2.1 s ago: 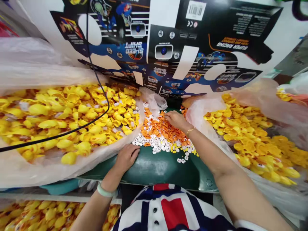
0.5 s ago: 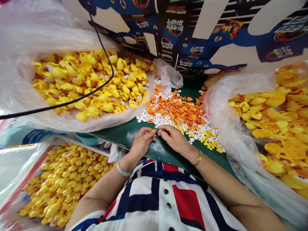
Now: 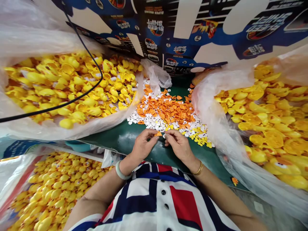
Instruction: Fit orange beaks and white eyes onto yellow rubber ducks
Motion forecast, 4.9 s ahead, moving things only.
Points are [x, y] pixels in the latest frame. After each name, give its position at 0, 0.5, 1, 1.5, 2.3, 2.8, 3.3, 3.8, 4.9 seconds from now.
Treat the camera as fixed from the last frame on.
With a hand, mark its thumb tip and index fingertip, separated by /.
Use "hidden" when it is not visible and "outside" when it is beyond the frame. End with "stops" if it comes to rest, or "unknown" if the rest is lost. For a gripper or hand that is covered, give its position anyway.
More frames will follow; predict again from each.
orange duck beak: [158, 134] [159, 137] [163, 137] [164, 137] [166, 133] [165, 131] [163, 121] [179, 133] [177, 144]
white duck eye piece: [165, 135] [164, 138] [165, 137] [166, 137] [169, 132] [167, 129] [166, 119] [181, 131] hidden
yellow duck half with white insert: hidden hidden hidden hidden hidden [124, 104] [143, 123] [164, 136] [169, 148]
left hand: [158, 137]/[158, 134] [161, 139]/[160, 136] [163, 138]/[162, 135] [165, 141]/[165, 135] [168, 136]/[169, 133] [127, 106]/[120, 104] [141, 124]/[141, 111] [165, 127]/[170, 126] [173, 139]/[176, 138]
right hand: [166, 135]/[163, 134] [165, 137]/[163, 136] [166, 136]/[164, 136] [167, 137]/[166, 137] [169, 137]/[168, 130] [165, 134]/[166, 128] [165, 126]/[164, 118] [179, 136]/[177, 129] [178, 147]/[174, 136]

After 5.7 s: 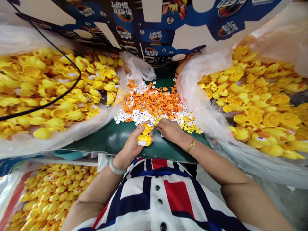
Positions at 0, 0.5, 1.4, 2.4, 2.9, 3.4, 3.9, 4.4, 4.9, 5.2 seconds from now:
yellow duck half with white insert: [145, 137] [152, 128] [165, 129] [167, 130] [165, 134] [154, 135] [149, 135] [151, 132] [154, 133] [152, 137]
yellow duck shell half: hidden hidden hidden hidden hidden hidden [248, 96] [169, 136] [168, 129] [157, 132]
left hand: [145, 126]/[149, 123] [153, 116]/[154, 114] [169, 116]/[168, 114] [170, 118]/[169, 118] [167, 123]/[168, 122] [156, 126]/[158, 123] [150, 125]/[153, 124] [151, 119]/[155, 119] [147, 115]/[161, 121] [147, 117]/[163, 121]
right hand: [157, 129]/[158, 129] [161, 135]/[158, 134] [173, 136]/[171, 135] [175, 138]/[175, 135] [229, 130]/[225, 125] [241, 115]/[236, 115] [242, 98]/[248, 89] [172, 140]/[171, 127] [166, 138]/[164, 125] [157, 140]/[151, 130]

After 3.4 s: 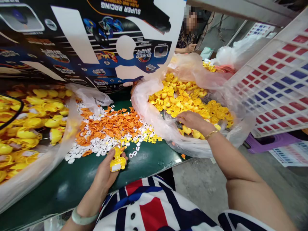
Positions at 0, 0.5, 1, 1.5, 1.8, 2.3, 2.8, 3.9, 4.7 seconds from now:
yellow duck half with white insert: [118, 161] [112, 163] [114, 158] [117, 159] [115, 163] [117, 163] [122, 158] [121, 160] hidden
yellow duck shell half: hidden [177, 106] [134, 156] [127, 150] [118, 157] [120, 158] [123, 154] [123, 160] hidden
left hand: [117, 150]/[120, 146] [111, 152]/[115, 149] [110, 145]/[116, 144] [105, 143]/[122, 143] [107, 144]/[124, 143] [110, 143]/[125, 143] [126, 162]/[124, 146] [122, 148]/[120, 148] outside
right hand: [179, 119]/[178, 120] [175, 108]/[177, 102] [137, 158]/[134, 146] [128, 159]/[122, 148] [121, 165]/[111, 157] [122, 169]/[112, 156] [123, 162]/[121, 152] [118, 166]/[122, 154] [132, 137]/[134, 138]

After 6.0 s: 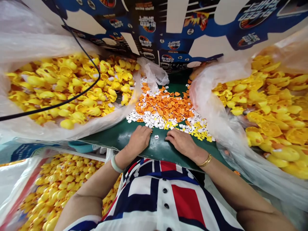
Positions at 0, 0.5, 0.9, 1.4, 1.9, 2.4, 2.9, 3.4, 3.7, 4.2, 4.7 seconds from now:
orange duck beak: hidden [154, 132] [155, 130] [161, 135] [162, 135] [162, 135] [163, 132] [168, 126] [167, 127] [168, 124] [169, 120]
white duck eye piece: hidden hidden [159, 138] [164, 134] [165, 136] [165, 136] [167, 133] [170, 124] [169, 125] [168, 114] [171, 117]
yellow duck half with white insert: hidden hidden hidden hidden hidden hidden hidden hidden [124, 95] [167, 128] [161, 132]
left hand: [149, 134]/[153, 131] [157, 134]/[155, 130] [157, 132]/[155, 130] [162, 137]/[162, 131] [165, 139]/[163, 134] [165, 139]/[163, 134] [166, 135]/[163, 132] [138, 103]/[135, 98] [129, 98]/[126, 92] [171, 146]/[171, 133] [163, 126]/[166, 124]
right hand: [166, 138]/[169, 138] [167, 139]/[168, 139] [162, 138]/[160, 138] [166, 134]/[162, 134] [166, 136]/[164, 136] [167, 136]/[166, 136] [168, 134]/[167, 131] [169, 128]/[168, 122] [168, 130]/[167, 123] [166, 113]/[164, 113] [170, 123]/[168, 116]

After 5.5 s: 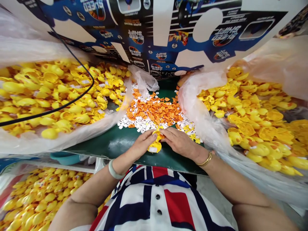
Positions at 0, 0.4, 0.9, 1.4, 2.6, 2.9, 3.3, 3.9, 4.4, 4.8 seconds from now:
orange duck beak: [162, 135] [155, 148] hidden hidden hidden hidden hidden hidden hidden hidden
yellow duck half with white insert: [155, 143] [151, 157] [134, 141] [140, 132] [153, 132] [152, 132] [152, 134] [157, 140] [160, 142] [159, 146]
yellow duck shell half: hidden hidden hidden hidden [242, 120] [240, 119] [185, 140] [182, 145] [164, 140] [163, 144]
left hand: [158, 135]/[161, 132] [151, 144]/[157, 140] [131, 130]/[137, 128] [136, 120]/[139, 122] [154, 121]/[157, 120] [151, 122]/[154, 120] [150, 122]/[154, 121] [155, 124]/[163, 130] [156, 125]/[169, 131] [159, 126]/[170, 132]
right hand: [163, 140]/[157, 132] [157, 150]/[150, 142] [147, 124]/[148, 127] [149, 139]/[147, 138] [244, 122]/[247, 118] [243, 118]/[246, 117] [180, 150]/[182, 149] [177, 155]/[176, 141] [160, 151]/[159, 137] [158, 154]/[157, 135]

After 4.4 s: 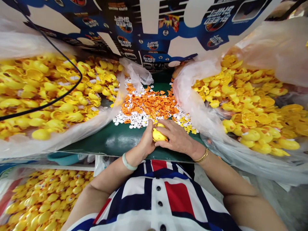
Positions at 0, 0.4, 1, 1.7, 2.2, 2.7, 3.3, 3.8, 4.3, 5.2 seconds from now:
orange duck beak: hidden hidden hidden [163, 136] [149, 128] hidden hidden hidden hidden hidden
white duck eye piece: hidden hidden hidden [160, 133] [145, 131] hidden hidden hidden hidden hidden
yellow duck half with white insert: [156, 135] [156, 138] [159, 138] [156, 138] [152, 136] [149, 136] [143, 144] [144, 142] hidden hidden
yellow duck shell half: [160, 133] [159, 137] [161, 132] [158, 136] [154, 136] [151, 135] [145, 143] [146, 142] hidden hidden
left hand: [152, 119]/[165, 123] [154, 120]/[165, 125] [164, 135]/[165, 124] [158, 143]/[158, 130] [154, 133]/[150, 122] [148, 123]/[148, 123] [147, 128]/[147, 128] [150, 128]/[148, 127] unknown
right hand: [156, 144]/[155, 130] [155, 147]/[153, 128] [161, 141]/[160, 123] [155, 142]/[157, 132] [151, 144]/[155, 130] [145, 144]/[152, 133] [147, 149]/[147, 142] [146, 151]/[146, 143] [164, 119]/[163, 118] [143, 141]/[147, 138]

